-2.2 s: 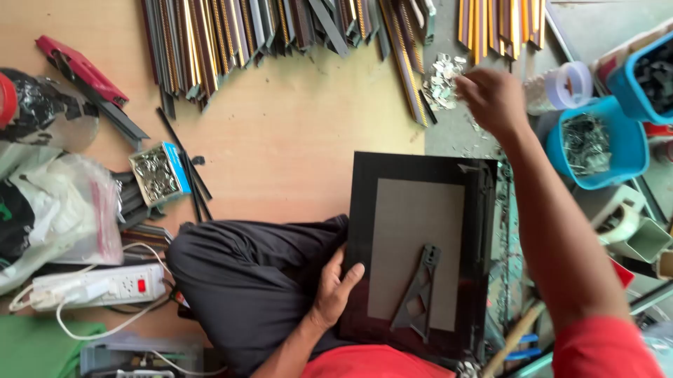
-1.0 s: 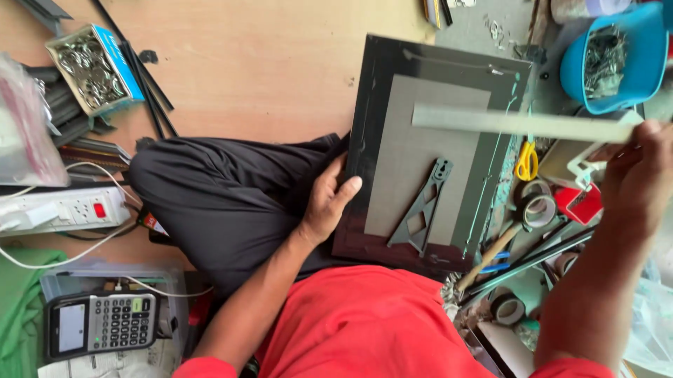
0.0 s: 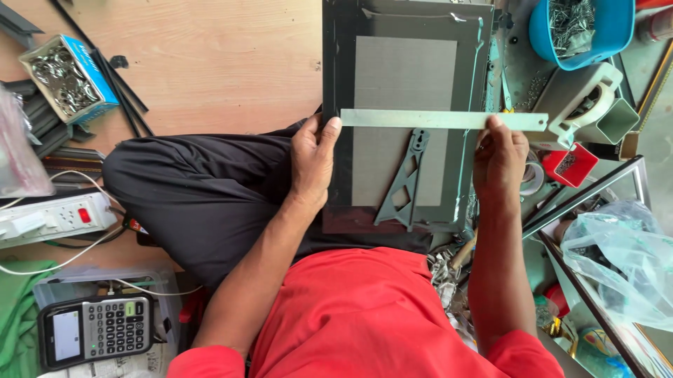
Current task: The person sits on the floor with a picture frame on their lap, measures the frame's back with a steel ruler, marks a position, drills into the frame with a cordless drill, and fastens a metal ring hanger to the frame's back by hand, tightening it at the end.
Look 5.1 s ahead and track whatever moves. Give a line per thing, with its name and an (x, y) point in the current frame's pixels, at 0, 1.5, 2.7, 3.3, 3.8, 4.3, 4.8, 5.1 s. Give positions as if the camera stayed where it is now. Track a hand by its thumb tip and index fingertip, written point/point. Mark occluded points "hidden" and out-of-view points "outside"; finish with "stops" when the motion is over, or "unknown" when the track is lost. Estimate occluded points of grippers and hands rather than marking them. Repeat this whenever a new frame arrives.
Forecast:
left hand: (337, 119)/(345, 115) (342, 110)/(346, 123) (392, 245)/(405, 180) (387, 242)/(402, 178) (387, 243)/(402, 180) (387, 252)/(401, 184) (387, 247)/(400, 182) (385, 246)/(403, 176)

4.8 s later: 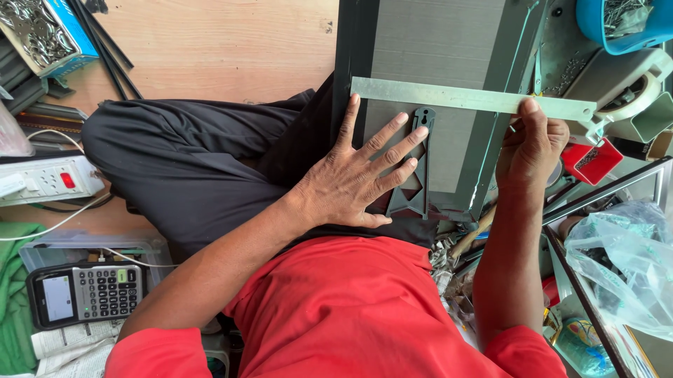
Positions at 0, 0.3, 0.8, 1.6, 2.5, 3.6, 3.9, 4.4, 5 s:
black picture frame: (431, 84) (430, 85) (428, 85) (430, 83) (431, 84) (413, 93) (412, 94) (407, 93) (427, 103)
steel ruler: (473, 99) (474, 98) (471, 98) (470, 100) (471, 99) (603, 116) (557, 125) (493, 209) (493, 209)
right hand: (535, 103)/(527, 107) (534, 103)/(527, 108) (533, 102)/(522, 107) (531, 102)/(520, 109) (532, 100)/(520, 105) (577, 172)/(564, 168) (512, 192)/(496, 186) (568, 156)/(573, 158) (608, 163)/(604, 163)

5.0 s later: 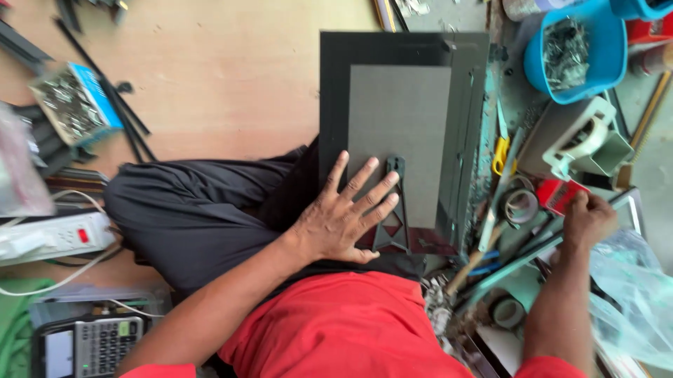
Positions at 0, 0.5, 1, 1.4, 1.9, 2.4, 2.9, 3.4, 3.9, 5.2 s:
wooden-handled hammer: (475, 260) (475, 260) (475, 260) (475, 260) (475, 260) (475, 260) (486, 246) (570, 262) (541, 283) (475, 241)
right hand: (578, 191)/(575, 192) (450, 151)/(446, 149) (402, 161)/(402, 156) (399, 158)/(401, 153) (400, 157)/(398, 153) (536, 137)/(531, 135) (474, 243)/(503, 236) (575, 293)/(578, 272) (461, 224)/(457, 197) (490, 235)/(501, 236)

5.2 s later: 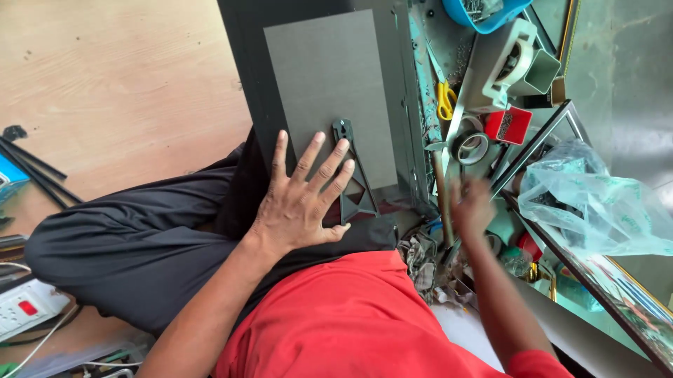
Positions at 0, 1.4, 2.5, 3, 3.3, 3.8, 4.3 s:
wooden-handled hammer: (442, 191) (436, 204) (436, 204) (436, 204) (445, 194) (497, 147) (404, 144)
small silver screw: hidden (454, 125) (295, 150) stops
right hand: (454, 181)/(464, 180) (488, 118)/(489, 114) (350, 133)/(355, 130) (433, 94)/(433, 97) (440, 198)/(449, 184) (480, 172)/(479, 170) (441, 169)/(434, 146)

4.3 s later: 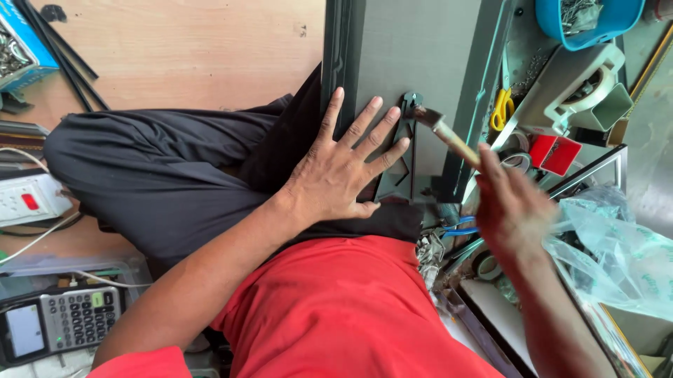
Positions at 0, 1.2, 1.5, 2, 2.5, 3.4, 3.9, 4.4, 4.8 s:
black picture frame: (414, 76) (406, 106) (410, 109) (418, 100) (416, 97) (409, 92) (409, 90) (410, 97) (409, 102)
black plastic frame stand: (401, 152) (393, 179) (396, 178) (394, 174) (389, 178) (382, 179) (380, 179) (384, 172) (384, 175)
wooden-handled hammer: (454, 143) (488, 183) (474, 211) stops
black and red cordless drill: hidden hidden hidden (597, 176) (522, 161) (494, 160) (486, 158) (505, 148) (505, 175)
left hand: (380, 215)/(412, 144) (379, 235)/(398, 163) (398, 148)/(395, 109) (407, 148)/(400, 126) (403, 145)/(407, 126) (390, 130)/(387, 130) (386, 122)/(382, 129) (398, 138)/(393, 124) (400, 148)/(398, 124)
right hand: (486, 178)/(486, 153) (486, 206)/(501, 188) (434, 206)/(444, 188) (526, 206)/(535, 198) (506, 194)/(507, 165) (496, 189)/(496, 150) (486, 184)/(483, 146) (491, 183)/(496, 155) (495, 209)/(498, 182)

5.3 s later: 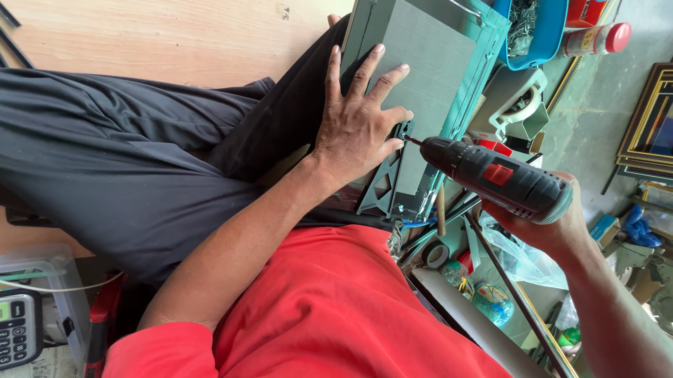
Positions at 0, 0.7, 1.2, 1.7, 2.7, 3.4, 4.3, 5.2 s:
black picture frame: (415, 103) (415, 94) (417, 96) (412, 99) (407, 113) (439, 114) (376, 123) (372, 111)
black plastic frame stand: (386, 173) (385, 176) (386, 177) (382, 171) (393, 181) (423, 186) (384, 197) (362, 184)
black and red cordless drill: (494, 178) (476, 189) (477, 189) (477, 178) hidden hidden hidden hidden
left hand: (401, 143)/(402, 122) (396, 127)/(387, 128) (390, 123)/(386, 128) (399, 140)/(399, 119) (409, 131)/(398, 129) (444, 165)/(461, 142) (380, 168)/(397, 136) (1, 32)/outside
right hand: (486, 208)/(489, 185) (478, 200)/(484, 176) (480, 201)/(486, 178) (481, 198)/(489, 173) (401, 226)/(413, 206) (469, 150)/(454, 159) (430, 112)/(440, 99) (357, 125)/(375, 132)

